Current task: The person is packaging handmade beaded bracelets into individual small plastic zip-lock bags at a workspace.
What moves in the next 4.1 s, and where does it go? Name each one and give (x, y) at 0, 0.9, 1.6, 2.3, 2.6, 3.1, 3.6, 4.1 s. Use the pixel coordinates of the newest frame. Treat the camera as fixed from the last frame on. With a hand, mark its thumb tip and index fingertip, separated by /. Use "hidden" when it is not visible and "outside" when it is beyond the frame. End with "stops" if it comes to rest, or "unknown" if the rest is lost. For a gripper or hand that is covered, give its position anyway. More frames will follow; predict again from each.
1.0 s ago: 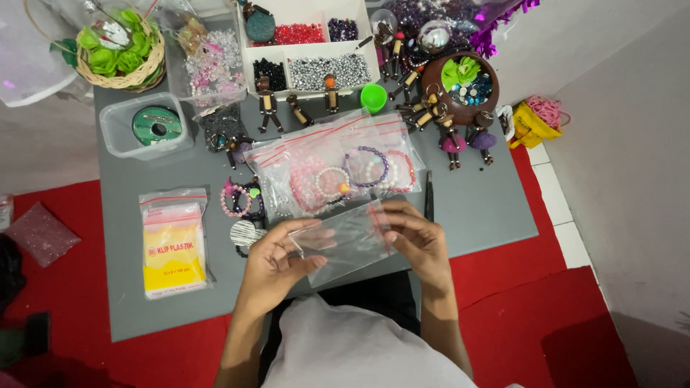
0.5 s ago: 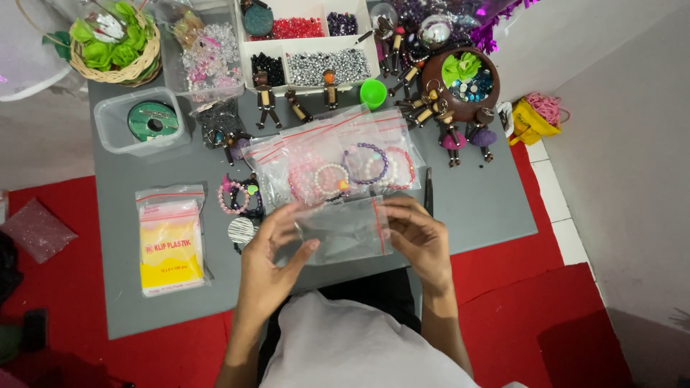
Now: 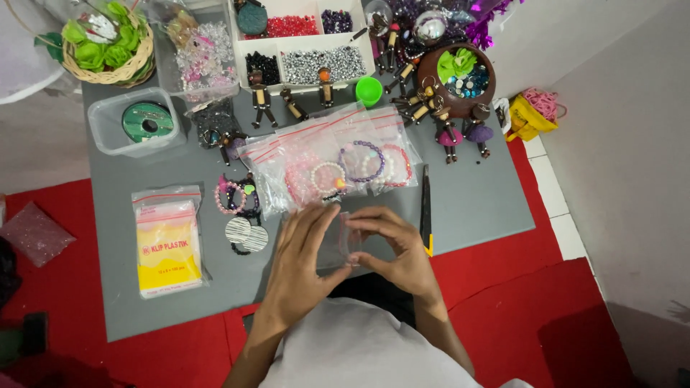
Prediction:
small clear zip-lock bag: (334, 242) (338, 250) (321, 249) (153, 272) (162, 272) (182, 268) (246, 257) (324, 245)
pink beaded bracelet with pink charm: (229, 196) (229, 196) (229, 196) (229, 196) (226, 197) (230, 242) (294, 191) (324, 181)
left hand: (347, 266)/(337, 208) (355, 275)/(343, 225) (336, 265)/(329, 220) (145, 284)/(117, 236) (158, 282)/(130, 235) (189, 278)/(157, 229) (260, 278)/(241, 221) (331, 263)/(327, 221)
right hand: (349, 261)/(347, 224) (362, 256)/(341, 235) (353, 253)/(335, 244) (256, 263)/(240, 237) (241, 236)/(230, 210) (237, 234)/(232, 224) (318, 206)/(313, 187) (351, 195)/(352, 191)

